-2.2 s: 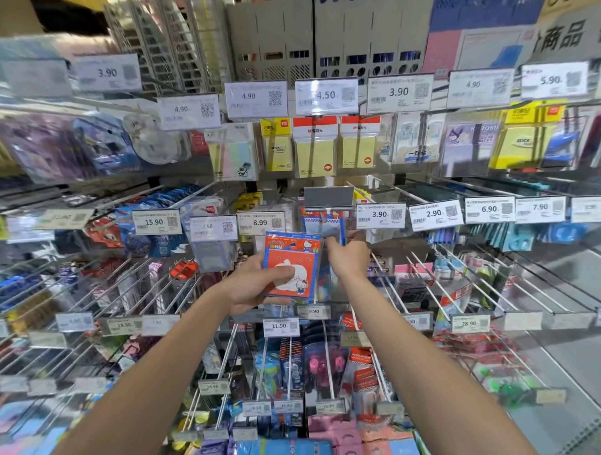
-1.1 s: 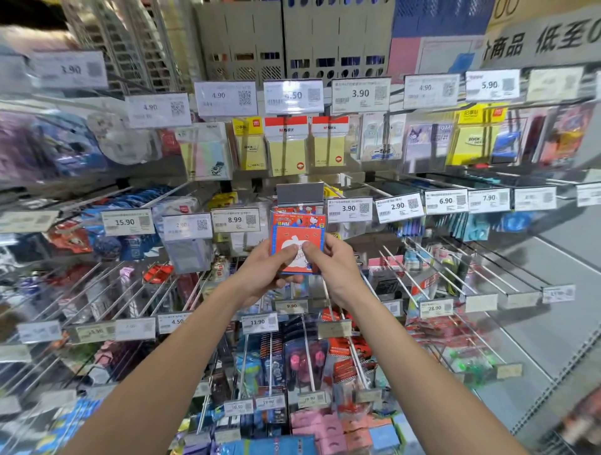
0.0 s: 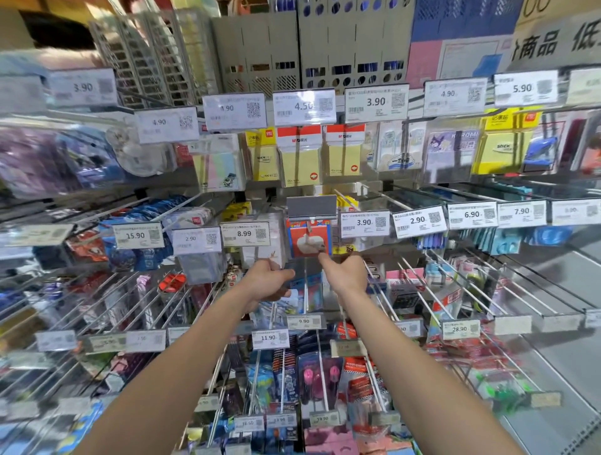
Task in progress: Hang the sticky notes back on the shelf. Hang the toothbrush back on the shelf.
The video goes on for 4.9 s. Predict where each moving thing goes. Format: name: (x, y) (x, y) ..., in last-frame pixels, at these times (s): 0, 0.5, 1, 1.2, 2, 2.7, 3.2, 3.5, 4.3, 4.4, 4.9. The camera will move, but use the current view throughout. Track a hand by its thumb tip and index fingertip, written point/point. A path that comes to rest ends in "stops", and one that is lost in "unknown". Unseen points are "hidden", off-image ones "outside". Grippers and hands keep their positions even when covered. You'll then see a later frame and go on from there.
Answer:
6.99 flip-up price tag: (311, 206) (311, 206) (312, 229) (314, 228) hidden hidden hidden hidden hidden hidden hidden
left hand: (293, 270)/(282, 272) (301, 279)/(298, 275) (299, 283)/(294, 277) (287, 297)/(281, 289) outside unknown
right hand: (320, 253)/(332, 269) (318, 210)/(321, 182) (315, 267)/(315, 253) (307, 292)/(305, 273) outside unknown

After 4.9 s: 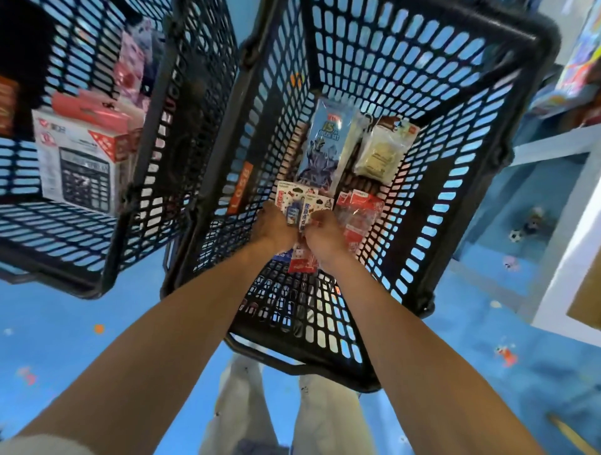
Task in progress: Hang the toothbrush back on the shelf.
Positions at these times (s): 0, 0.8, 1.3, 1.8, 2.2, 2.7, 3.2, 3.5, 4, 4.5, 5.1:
red Hello Kitty blister pack: (309, 233) (310, 234) (309, 234) (312, 235) (311, 235) (312, 234) (313, 237) (308, 240) (306, 233) (220, 314) outside
blue Hello Kitty blister pack: (289, 216) (295, 215) (295, 218) (301, 219) (298, 220) (296, 224) (292, 229) (285, 234) (273, 234) (194, 310) outside
left hand: (296, 229)/(272, 211) (301, 213)/(291, 213) (307, 214)/(300, 214) (313, 213)/(299, 208) (313, 212)/(302, 212) (319, 216)/(301, 218) (317, 226)/(309, 215) (308, 232)/(293, 216) (301, 222)/(291, 209) (202, 302)/(203, 260) outside
right hand: (309, 233)/(307, 219) (320, 230)/(315, 216) (324, 222)/(315, 218) (330, 222)/(331, 216) (327, 224)/(329, 216) (332, 222)/(335, 215) (334, 222)/(334, 221) (323, 226)/(328, 222) (299, 212)/(310, 214) (188, 304)/(234, 253) outside

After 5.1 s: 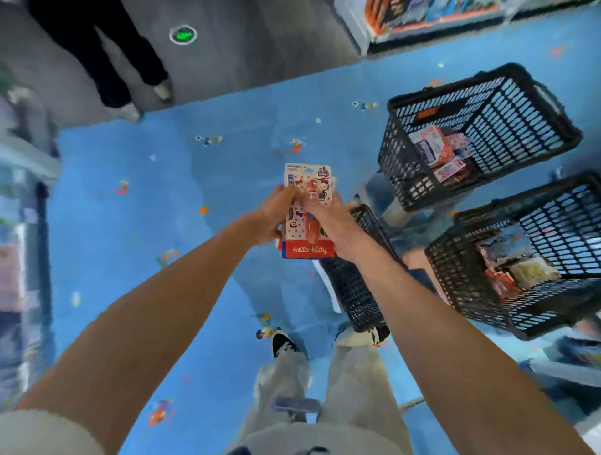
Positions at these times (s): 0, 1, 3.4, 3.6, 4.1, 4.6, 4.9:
red Hello Kitty blister pack: (308, 212) outside hidden hidden hidden hidden hidden
blue Hello Kitty blister pack: (285, 220) outside hidden hidden hidden hidden hidden
left hand: (300, 199)/(304, 201) outside unknown
right hand: (298, 202)/(304, 200) outside unknown

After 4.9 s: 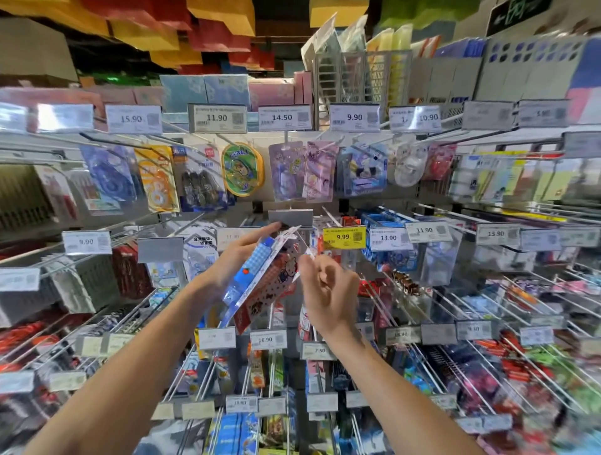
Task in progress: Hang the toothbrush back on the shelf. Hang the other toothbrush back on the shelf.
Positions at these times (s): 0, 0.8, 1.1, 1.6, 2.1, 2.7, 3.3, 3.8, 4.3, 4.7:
blue Hello Kitty blister pack: (252, 272) (315, 307) (317, 304) (301, 264) (298, 252) hidden hidden hidden hidden hidden
red Hello Kitty blister pack: (273, 280) (247, 302) (237, 298) (246, 300) (257, 297) (281, 280) (290, 270) (292, 258) (292, 258) hidden
11.90 flip-up price tag: (290, 218) (291, 220) (291, 219) (292, 220) (292, 220) (290, 219) (291, 220) (290, 237) (290, 237) hidden
left hand: (269, 245)/(282, 227) (265, 256)/(281, 221) (255, 268)/(278, 221) (261, 269)/(278, 221) (257, 268)/(273, 225) (262, 259)/(273, 223) (262, 274)/(273, 222) (270, 312)/(277, 303) (362, 404)/(370, 379) outside
right hand: (305, 255)/(313, 286) (328, 289)/(323, 302) (327, 287)/(330, 284) (306, 269)/(306, 279) (307, 268)/(310, 272) (289, 276)/(300, 294) (307, 266)/(306, 269) (310, 295)/(314, 294) (388, 422)/(394, 403) outside

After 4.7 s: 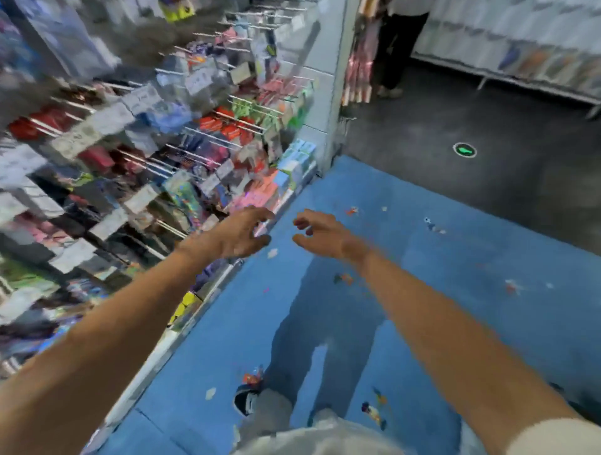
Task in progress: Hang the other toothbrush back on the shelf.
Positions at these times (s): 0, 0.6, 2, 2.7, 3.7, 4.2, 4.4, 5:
left hand: (263, 239)/(265, 219) (533, 312)/(548, 299) outside outside outside outside outside outside
right hand: (301, 241)/(302, 231) (584, 344)/(587, 343) outside outside outside outside outside outside

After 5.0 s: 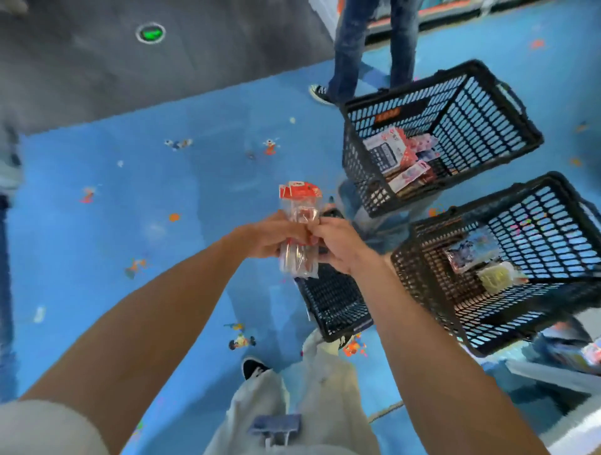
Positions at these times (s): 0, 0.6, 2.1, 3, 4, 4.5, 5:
clear packet with red header: (302, 230) outside hidden outside outside hidden hidden
bunch of clear packets with red headers: (295, 230) outside hidden hidden hidden hidden hidden
left hand: (311, 249)/(317, 237) outside unknown
right hand: (305, 231)/(298, 232) outside unknown

